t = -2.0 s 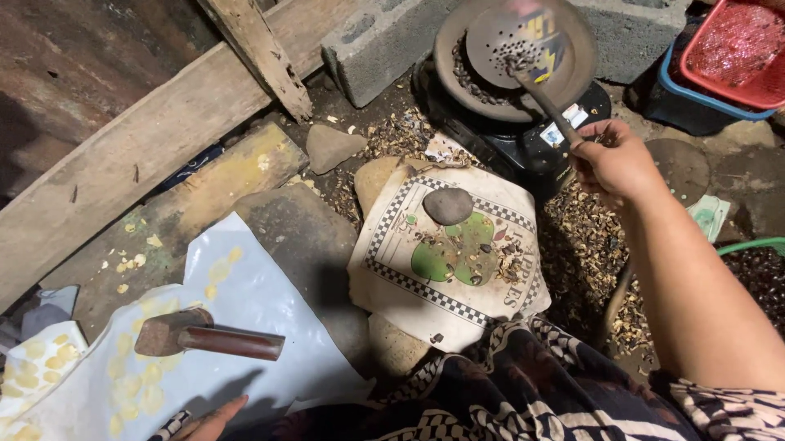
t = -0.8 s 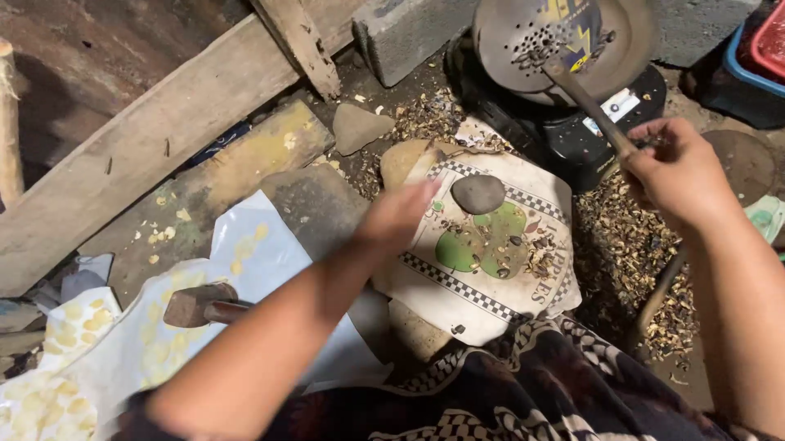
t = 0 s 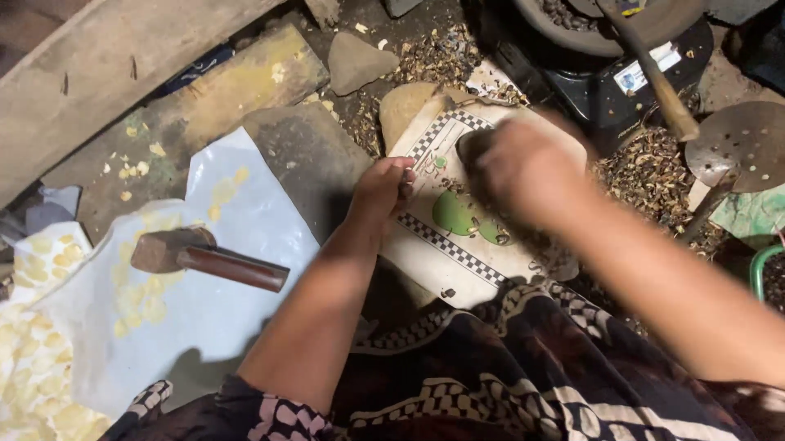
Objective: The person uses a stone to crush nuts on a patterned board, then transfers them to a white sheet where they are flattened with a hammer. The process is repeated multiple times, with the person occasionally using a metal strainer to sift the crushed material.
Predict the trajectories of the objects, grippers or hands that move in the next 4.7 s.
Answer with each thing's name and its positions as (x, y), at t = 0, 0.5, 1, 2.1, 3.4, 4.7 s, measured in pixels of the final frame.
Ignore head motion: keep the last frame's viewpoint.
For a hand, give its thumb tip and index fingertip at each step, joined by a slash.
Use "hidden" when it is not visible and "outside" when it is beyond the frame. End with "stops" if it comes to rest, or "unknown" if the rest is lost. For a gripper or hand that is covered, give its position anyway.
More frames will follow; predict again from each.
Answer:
round grey stone: (476, 149) (483, 149) (543, 173) (555, 193) (505, 185) (478, 202)
handful of small nuts: hidden hidden (476, 203) (480, 200) (447, 196) (449, 191)
left hand: (403, 162)/(412, 161) (466, 213)/(472, 196) (470, 213)/(470, 196) (475, 216)/(459, 193) (448, 205)/(447, 195) (449, 201)/(447, 189)
right hand: (506, 159)/(505, 166) (494, 187)/(478, 143) (534, 196)/(548, 161) (547, 215)/(563, 186) (503, 211)/(514, 181) (481, 230)/(481, 197)

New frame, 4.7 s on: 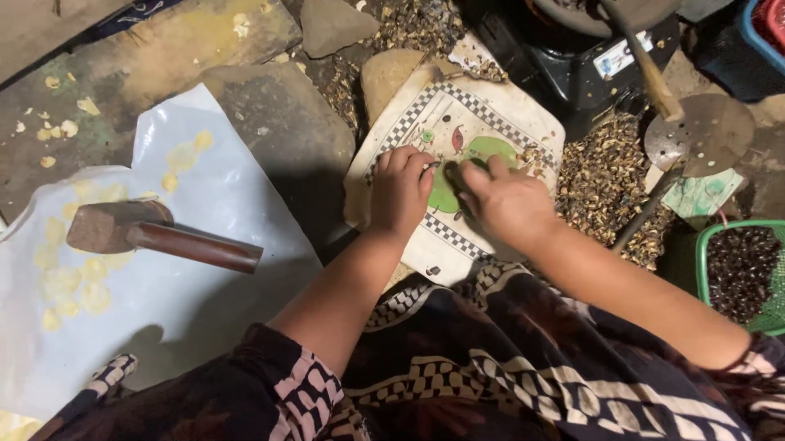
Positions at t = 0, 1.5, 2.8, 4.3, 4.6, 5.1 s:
round grey stone: (461, 176) (461, 162) (458, 153) (508, 144) stops
left hand: (432, 174)/(431, 162) (423, 180)/(426, 168) (438, 189)/(422, 172) (435, 160)/(444, 152) (416, 148)/(431, 144) (431, 152)/(441, 151)
right hand: (466, 204)/(466, 171) (460, 185)/(467, 156) (455, 177)/(458, 141) (472, 206)/(469, 197) (488, 205)/(484, 191) (469, 199)/(471, 186)

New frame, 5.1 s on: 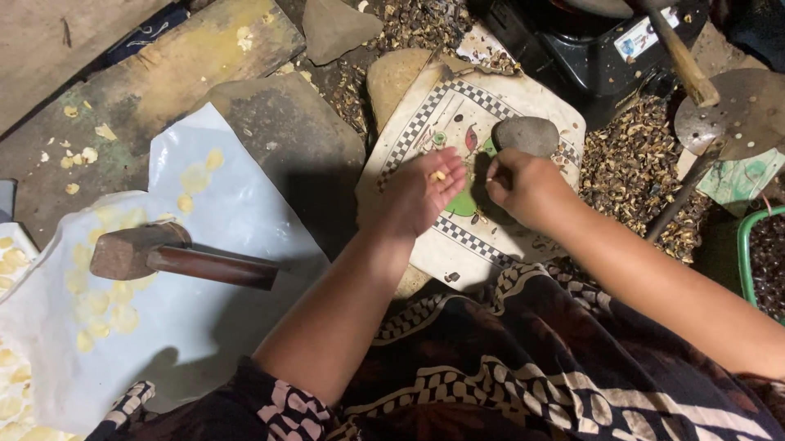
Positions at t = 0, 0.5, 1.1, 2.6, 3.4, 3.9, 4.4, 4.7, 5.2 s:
hammer with brown handle: (167, 257) (167, 257) (183, 231) (223, 185) (173, 191) (151, 200) (196, 241) (141, 199) (175, 218)
handful of small nuts: (438, 176) (271, 83) (144, 254) (120, 267) (117, 284) (180, 245) (103, 305) (97, 298) (101, 298)
left hand: (444, 155)/(455, 153) (287, 40)/(304, 51) (148, 262)/(139, 252) (131, 263)/(121, 264) (123, 281)/(108, 275) (182, 248)/(173, 247) (111, 300)/(94, 292) (109, 300)/(84, 288) (111, 294)/(101, 296)
right hand: (486, 202)/(488, 188) (521, 121)/(516, 105) (201, 262)/(226, 239) (230, 208)/(258, 188) (182, 222)/(214, 202) (168, 237)/(190, 211) (199, 270)/(221, 232) (152, 234)/(182, 210) (186, 253)/(215, 228)

